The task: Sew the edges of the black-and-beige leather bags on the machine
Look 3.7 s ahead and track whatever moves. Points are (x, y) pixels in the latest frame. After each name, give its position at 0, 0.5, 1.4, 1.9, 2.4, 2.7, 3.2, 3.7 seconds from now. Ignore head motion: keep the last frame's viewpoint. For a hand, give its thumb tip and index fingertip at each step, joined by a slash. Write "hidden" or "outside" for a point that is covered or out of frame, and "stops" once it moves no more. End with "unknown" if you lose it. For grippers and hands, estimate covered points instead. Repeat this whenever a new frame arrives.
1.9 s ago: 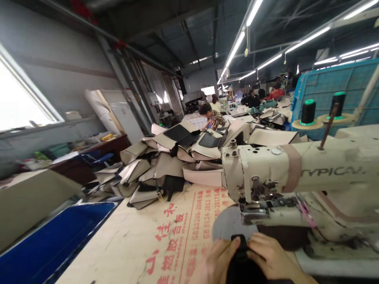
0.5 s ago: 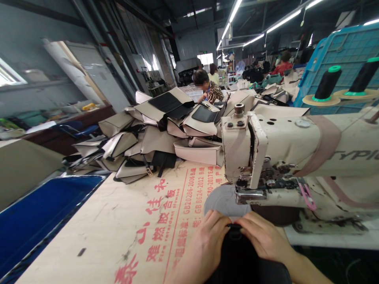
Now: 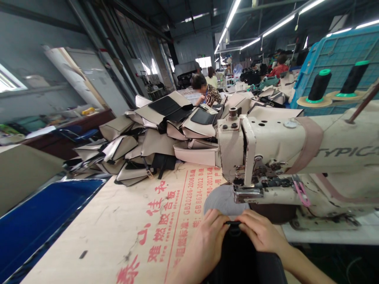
black-and-beige leather bag: (240, 256) (236, 257) (221, 225) (204, 228) (196, 233) (196, 229) (199, 226) (198, 226)
left hand: (226, 228)/(235, 228) (220, 241)/(223, 223) (226, 183)/(225, 187) unknown
right hand: (242, 228)/(236, 229) (242, 230)/(237, 230) (238, 197)/(233, 205) (235, 198)/(228, 202) unknown

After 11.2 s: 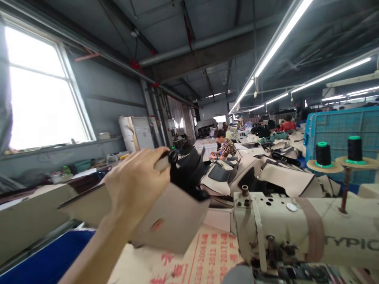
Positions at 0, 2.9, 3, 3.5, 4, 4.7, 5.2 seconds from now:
black-and-beige leather bag: (163, 207) (240, 156) stops
left hand: (173, 165)/(170, 154) outside outside outside outside outside unknown

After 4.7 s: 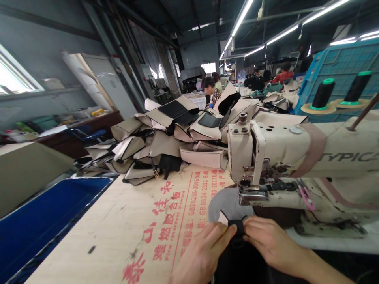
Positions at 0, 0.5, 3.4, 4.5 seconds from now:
black-and-beige leather bag: (236, 254) (236, 247) (219, 216) (208, 233)
right hand: (246, 237)/(248, 245) (245, 227)/(236, 223) (244, 195)/(236, 198) (246, 199)/(239, 203)

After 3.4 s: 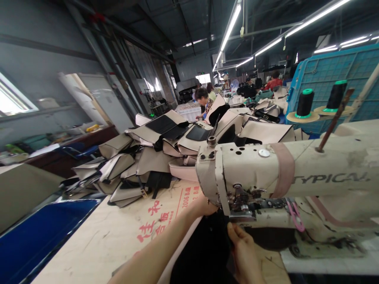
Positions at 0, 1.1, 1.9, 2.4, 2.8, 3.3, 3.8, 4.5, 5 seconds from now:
black-and-beige leather bag: (201, 251) (188, 274) (189, 257) (188, 252) stops
right hand: (229, 223)/(223, 225) (231, 227)/(226, 231) (230, 226)/(223, 226) (230, 219)/(226, 226) (228, 220)/(226, 228) (229, 222)/(228, 232) (230, 220)/(229, 231) (231, 216)/(228, 231) (269, 220)/(271, 220)

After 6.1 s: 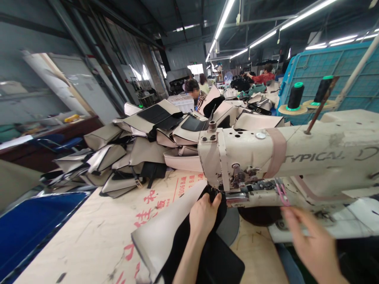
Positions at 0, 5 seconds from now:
black-and-beige leather bag: (185, 238) (173, 242)
left hand: (218, 195)/(213, 206) (181, 244)/(181, 235)

